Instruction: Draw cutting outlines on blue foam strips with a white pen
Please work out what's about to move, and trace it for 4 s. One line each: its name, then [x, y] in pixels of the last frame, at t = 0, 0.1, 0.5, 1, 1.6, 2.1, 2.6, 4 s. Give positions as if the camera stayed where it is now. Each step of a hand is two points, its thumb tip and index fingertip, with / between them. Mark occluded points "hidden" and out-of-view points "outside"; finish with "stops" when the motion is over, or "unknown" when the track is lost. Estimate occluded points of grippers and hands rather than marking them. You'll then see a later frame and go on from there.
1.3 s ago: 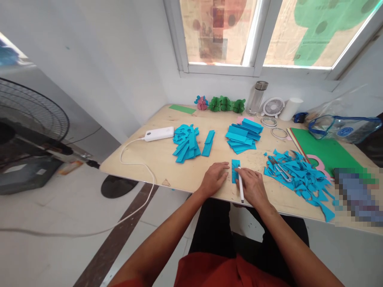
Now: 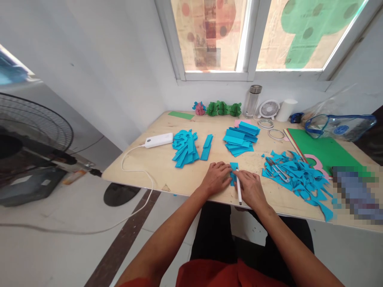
white pen: [239, 191] [239, 190] [239, 190] [251, 162] [246, 160] [244, 161] [244, 161] [251, 172]
right hand: [237, 181]/[232, 171] [237, 181]/[232, 172] [237, 181]/[232, 171] [241, 158]/[237, 157] [234, 159]/[235, 162] [232, 160]/[233, 162] [233, 161]/[234, 164] [240, 170]/[240, 173]

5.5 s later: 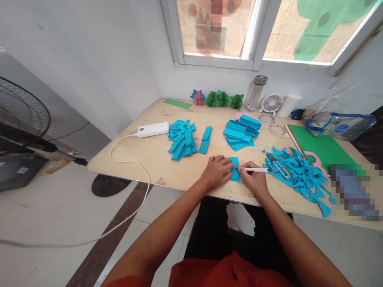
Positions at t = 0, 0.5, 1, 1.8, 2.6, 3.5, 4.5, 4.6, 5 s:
white pen: [254, 169] [254, 169] [249, 187] [248, 188] [247, 189] [264, 179] [263, 179] [262, 178] [256, 179]
right hand: [240, 168]/[241, 171] [241, 166]/[242, 169] [240, 179]/[235, 172] [240, 179]/[233, 173] [240, 178]/[235, 171] [249, 175]/[246, 173] [247, 176]/[246, 179] [246, 175]/[246, 178] [239, 179]/[240, 180]

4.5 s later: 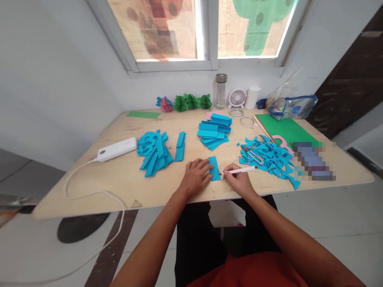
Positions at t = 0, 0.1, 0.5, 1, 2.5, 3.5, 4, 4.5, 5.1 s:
white pen: [239, 171] [238, 170] [234, 172] [231, 173] [231, 175] [230, 176] [232, 176] [236, 174] [234, 172]
right hand: [225, 172]/[225, 175] [224, 172]/[224, 175] [218, 177]/[220, 178] [215, 179]/[217, 179] [215, 178]/[215, 180] [215, 179]/[215, 181] [218, 177]/[218, 180] [222, 176]/[221, 177] [222, 173]/[221, 174]

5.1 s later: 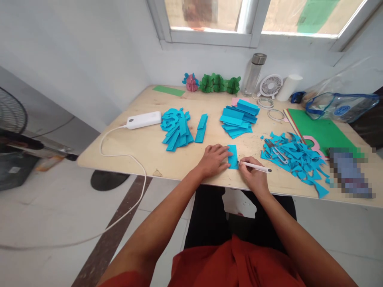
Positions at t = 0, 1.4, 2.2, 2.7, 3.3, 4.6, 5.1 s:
white pen: [255, 166] [254, 157] [252, 159] [253, 163] [256, 170] [243, 181] [240, 181]
right hand: [241, 163]/[240, 165] [240, 157]/[239, 159] [239, 158]/[238, 160] [240, 161]/[240, 162] [242, 166]/[242, 169] [238, 169]/[232, 161] [237, 170]/[233, 163]

